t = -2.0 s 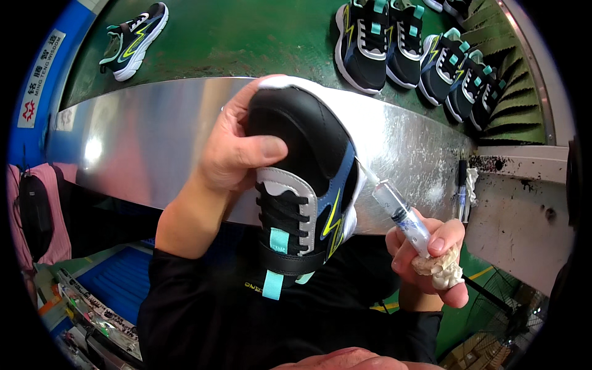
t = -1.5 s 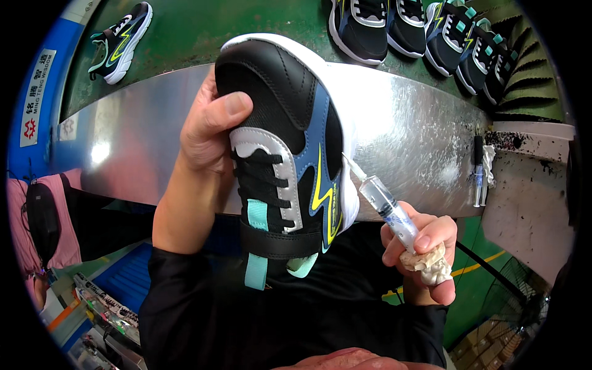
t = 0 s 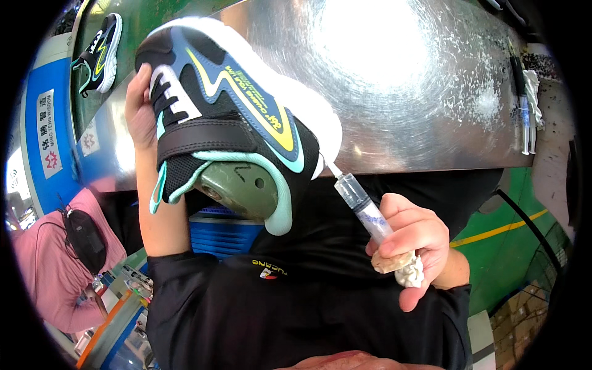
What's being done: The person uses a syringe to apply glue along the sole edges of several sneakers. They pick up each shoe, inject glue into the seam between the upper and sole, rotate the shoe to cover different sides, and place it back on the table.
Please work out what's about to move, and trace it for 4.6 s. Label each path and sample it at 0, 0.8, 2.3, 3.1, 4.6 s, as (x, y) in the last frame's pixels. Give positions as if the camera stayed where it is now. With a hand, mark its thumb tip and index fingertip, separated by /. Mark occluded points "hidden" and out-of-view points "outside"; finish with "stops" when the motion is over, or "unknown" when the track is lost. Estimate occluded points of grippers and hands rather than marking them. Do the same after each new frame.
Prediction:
glue syringe with wrapped plunger: (370, 216) (329, 204) (398, 306) (416, 282) (448, 116)
black sneaker with mint trim: (236, 125) (233, 155) (267, 158) (303, 137) (226, 133)
left hand: (136, 70)/(164, 50) (176, 204)/(181, 173) (316, 247)/(330, 237) (368, 193)/(393, 171) (213, 210)/(225, 154)
right hand: (398, 315)/(375, 250) (338, 294)/(327, 235) outside/(385, 351) (368, 325)/(383, 310) (411, 165)/(440, 122)

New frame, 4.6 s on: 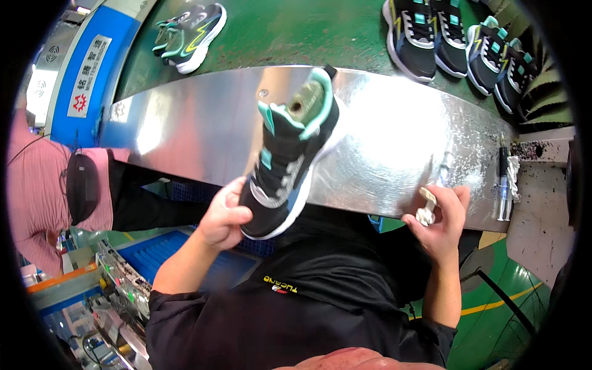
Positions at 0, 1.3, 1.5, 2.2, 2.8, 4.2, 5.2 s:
glue syringe with wrapped plunger: (437, 185) (444, 168) (442, 169) (465, 215) (470, 197) (416, 147) (391, 179)
black sneaker with mint trim: (290, 155) (370, 23) stops
black sneaker with mint trim: (196, 40) (203, 28) (231, 42) (304, 106) (270, 111) (251, 113) (276, 98)
left hand: (251, 209)/(268, 175) (215, 35)/(188, 26) (212, 62)/(198, 39) (278, 49)/(278, 62) (294, 102)/(307, 48) (282, 125)/(291, 51) (269, 86)/(290, 53)
right hand: (404, 218)/(430, 189) (403, 207)/(433, 181) (404, 204)/(433, 177) (446, 246)/(465, 214) (516, 322)/(499, 220) (518, 293)/(466, 175) (438, 304)/(406, 205)

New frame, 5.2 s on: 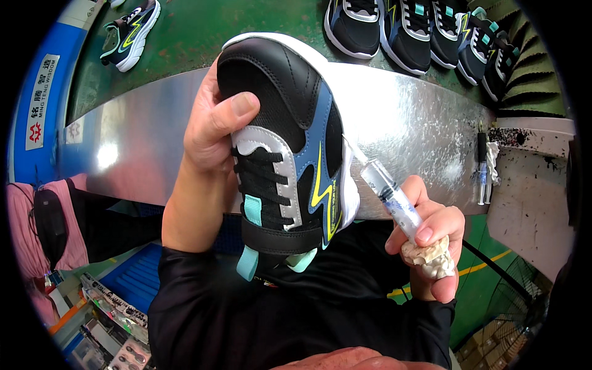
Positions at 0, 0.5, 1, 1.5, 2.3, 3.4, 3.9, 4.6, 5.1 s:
glue syringe with wrapped plunger: (397, 204) (385, 224) (377, 251) (370, 254) (347, 236) (340, 235) (333, 250) (364, 289) (412, 308)
black sneaker with mint trim: (285, 153) (290, 149) (286, 157) (282, 155) (241, 175) (268, 196) (268, 196) (276, 200) (313, 195)
left hand: (246, 102)/(266, 52) (236, 85)/(280, 51) (221, 67)/(261, 59) (230, 58)/(275, 64) (165, 156)/(177, 141) (240, 271)/(255, 221) (257, 279)/(277, 226) (280, 278)/(301, 254) (335, 258)/(358, 241)
right hand: (445, 312)/(418, 237) (421, 314)/(395, 252) (411, 322)/(385, 275) (392, 321)/(375, 275) (351, 305)/(350, 257) (339, 307)/(342, 262) (337, 323)/(335, 276) (383, 359)/(370, 314) outside/(405, 337)

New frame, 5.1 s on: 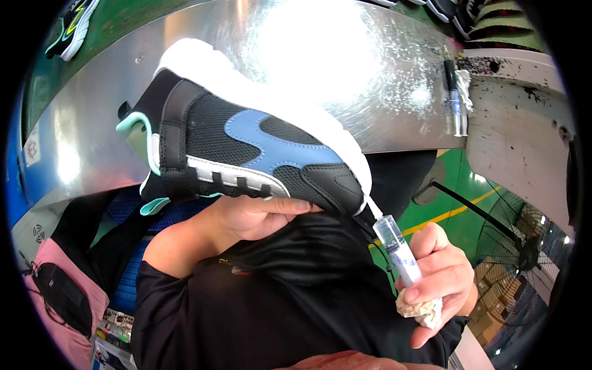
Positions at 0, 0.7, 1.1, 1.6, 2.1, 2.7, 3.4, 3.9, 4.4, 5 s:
glue syringe with wrapped plunger: (403, 260) (386, 241) (376, 232) (398, 234) (379, 91) (383, 94) (385, 88) (379, 95) (413, 132) (440, 143)
black sneaker with mint trim: (250, 134) (271, 117) (271, 104) (249, 109) (191, 24) outside stops
black sneaker with mint trim: (71, 31) (71, 31) (71, 31) (71, 31) (71, 31) (71, 31) (81, 11) (87, 58) (161, 69) (52, 93)
left hand: (296, 210)/(319, 185) (331, 166)/(349, 144) (331, 159)/(359, 138) (307, 187)/(331, 147) (149, 103)/(169, 74) outside (94, 15)/(67, 21) (125, 114)/(77, 80) (131, 22)/(139, 25) (147, 17)/outside
right hand: (406, 348)/(402, 298) (351, 287)/(364, 272) (346, 260)/(354, 254) (353, 269)/(375, 253) (353, 137)/(375, 98) (350, 138)/(373, 103) (349, 135)/(372, 100) (346, 139)/(369, 103) (405, 166)/(417, 119) (460, 249)/(444, 146)

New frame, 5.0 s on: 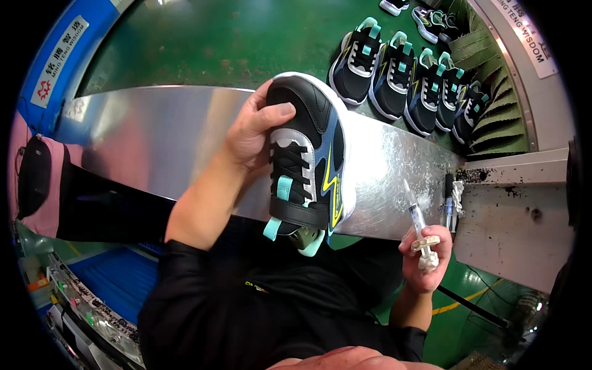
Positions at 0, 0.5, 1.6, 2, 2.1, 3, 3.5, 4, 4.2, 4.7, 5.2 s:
glue syringe with wrapped plunger: (420, 228) (413, 205) (390, 193) (382, 198) (379, 198) (366, 240) (364, 243) (351, 233) (344, 224) (336, 225) (335, 232)
black sneaker with mint trim: (310, 159) (280, 155) (277, 152) (296, 132) (303, 131) (329, 159) (318, 168) (270, 173) (263, 175) (263, 190) (266, 197)
left hand: (290, 112)/(306, 93) (289, 164)/(308, 108) (285, 158)/(300, 103) (272, 137)/(286, 93) (271, 131)/(285, 96) (257, 87)/(292, 91) (246, 79)/(272, 84) (197, 127)/(213, 124) (192, 160)/(201, 149) (215, 223)/(222, 198) (251, 259)/(264, 228)
right hand: (428, 291)/(424, 230) (492, 282)/(440, 222) (467, 264)/(417, 202) (445, 266)/(400, 211) (441, 269)/(397, 213) (411, 293)/(377, 253) (400, 295)/(373, 256) (363, 292)/(356, 247) (346, 282)/(348, 241) (333, 281)/(336, 242) (337, 295)/(338, 252)

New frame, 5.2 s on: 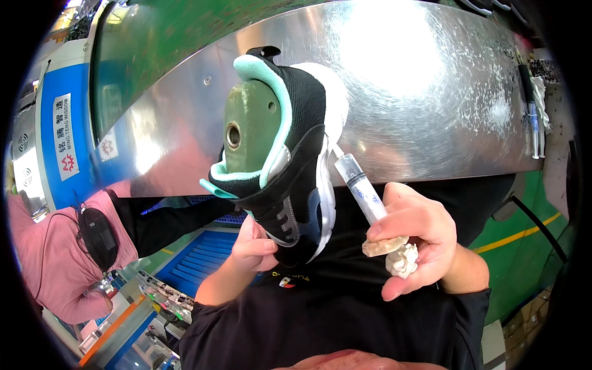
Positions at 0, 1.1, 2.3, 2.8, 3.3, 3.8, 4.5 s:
glue syringe with wrapped plunger: (367, 199) (460, 303) (438, 260) (454, 267) (463, 103) stops
black sneaker with mint trim: (278, 157) (320, 159) (335, 120) (328, 123) (265, 126) outside outside
left hand: (277, 243)/(293, 193) (373, 228)/(398, 202) (408, 183)/(435, 160) (404, 198)/(426, 165) (254, 210)/(262, 155) outside outside
right hand: (374, 299)/(369, 237) outside/(441, 345) (407, 286)/(413, 281) (414, 293)/(432, 286) (436, 157)/(458, 112) (439, 152)/(461, 110) (436, 151)/(457, 106)

